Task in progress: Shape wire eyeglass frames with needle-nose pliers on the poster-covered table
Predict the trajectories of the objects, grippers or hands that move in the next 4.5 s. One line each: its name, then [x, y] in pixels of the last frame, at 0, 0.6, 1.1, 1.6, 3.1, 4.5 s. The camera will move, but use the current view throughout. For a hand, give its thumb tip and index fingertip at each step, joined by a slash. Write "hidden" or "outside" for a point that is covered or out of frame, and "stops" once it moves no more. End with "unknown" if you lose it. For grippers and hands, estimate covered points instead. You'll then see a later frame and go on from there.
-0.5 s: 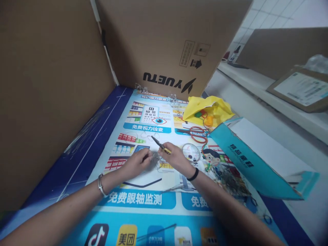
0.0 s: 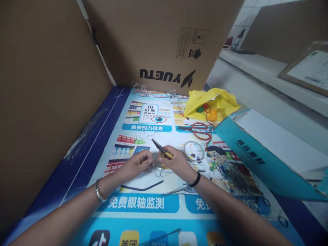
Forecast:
yellow-handled needle-nose pliers: [162, 150] [164, 148] [163, 150] [163, 148] [168, 148] [170, 144]
left hand: [154, 160]/[151, 163] [153, 159]/[153, 161] [151, 157]/[149, 159] [152, 162]/[152, 164] [152, 161]/[150, 162] [147, 170]/[153, 161]
right hand: [159, 159]/[160, 156] [160, 160]/[161, 155] [160, 164]/[160, 156] [160, 161]/[160, 156] [162, 160]/[163, 154] [164, 154]/[164, 149]

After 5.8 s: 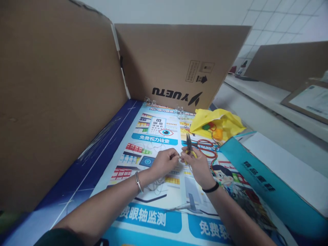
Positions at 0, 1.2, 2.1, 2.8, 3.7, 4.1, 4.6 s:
yellow-handled needle-nose pliers: [190, 146] [183, 151] [186, 146] [179, 147] [177, 149] [176, 150] [177, 152]
silver wire eyeglass frame: hidden [157, 137] [166, 151] [166, 151] [169, 154] [167, 153] [167, 153]
left hand: [178, 158]/[179, 162] [158, 138]/[154, 138] [167, 149]/[164, 150] [170, 151]/[166, 155] [172, 152]/[166, 157] [169, 148]/[164, 154] [167, 149]/[163, 154]
right hand: [182, 154]/[182, 149] [176, 157]/[177, 155] [179, 153]/[180, 150] [175, 149]/[173, 147] [174, 151]/[172, 151] [173, 154]/[172, 153] [173, 160]/[174, 159]

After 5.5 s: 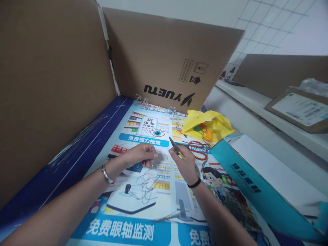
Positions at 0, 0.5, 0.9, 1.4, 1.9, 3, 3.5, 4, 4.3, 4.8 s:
yellow-handled needle-nose pliers: [176, 148] [175, 146] [177, 144] [172, 149] [176, 147] [165, 151] [166, 150] [168, 151] [174, 145] [172, 150]
silver wire eyeglass frame: [159, 156] [161, 156] [161, 156] [161, 157] [163, 158] [153, 150] [154, 150] [154, 150] [156, 152] [162, 159]
left hand: [159, 155]/[154, 157] [159, 158]/[159, 156] [160, 159]/[157, 158] [160, 159]/[156, 159] [162, 158]/[161, 159] [154, 147]/[154, 148] [154, 149]/[154, 151] [154, 149]/[154, 151] [154, 150]/[155, 152] [161, 159]/[159, 162]

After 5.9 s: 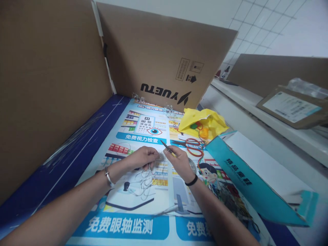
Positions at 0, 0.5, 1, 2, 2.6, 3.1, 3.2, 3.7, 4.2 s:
silver wire eyeglass frame: [160, 156] [153, 148] [153, 150] [156, 154] [155, 153] [156, 152] [156, 152] [157, 150] [154, 149]
left hand: [160, 157]/[157, 161] [152, 147]/[154, 147] [153, 148]/[153, 151] [154, 153]/[154, 156] [155, 152]/[153, 154] [154, 150]/[154, 152] [154, 151]/[154, 153] [152, 149]/[152, 150] [153, 147]/[153, 149]
right hand: [165, 150]/[164, 152] [172, 151]/[170, 149] [172, 150]/[170, 148] [173, 153]/[170, 150] [173, 151]/[171, 150] [174, 150]/[170, 146] [174, 150]/[169, 146] [176, 148]/[172, 144] [172, 151]/[170, 146]

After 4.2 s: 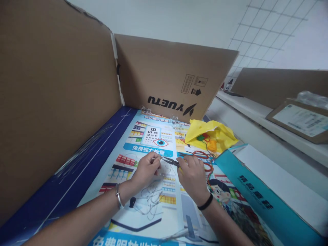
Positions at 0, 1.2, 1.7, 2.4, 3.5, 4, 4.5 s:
yellow-handled needle-nose pliers: [174, 163] [175, 163] [175, 164] [180, 162] [175, 169] [176, 169] [177, 166]
silver wire eyeglass frame: [161, 162] [163, 164] [164, 164] [164, 163] [164, 172] [165, 171] [164, 167]
left hand: [161, 160]/[160, 162] [163, 163]/[163, 166] [163, 163]/[163, 166] [163, 161]/[162, 165] [163, 172]/[161, 174] [163, 171]/[162, 173] [163, 169]/[162, 170]
right hand: [180, 165]/[177, 159] [183, 164]/[178, 159] [182, 164]/[179, 161] [183, 164]/[181, 162] [179, 171]/[177, 169] [180, 170]/[177, 169] [181, 168]/[179, 166]

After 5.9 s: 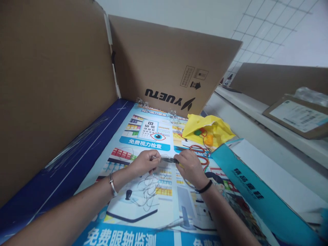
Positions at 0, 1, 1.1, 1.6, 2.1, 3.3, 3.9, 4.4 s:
left hand: [161, 161]/[159, 163] [160, 162]/[159, 164] [160, 163]/[158, 164] [162, 164]/[160, 165] [156, 155]/[156, 157] [158, 151]/[159, 149] [162, 153]/[160, 161] [163, 153]/[162, 154]

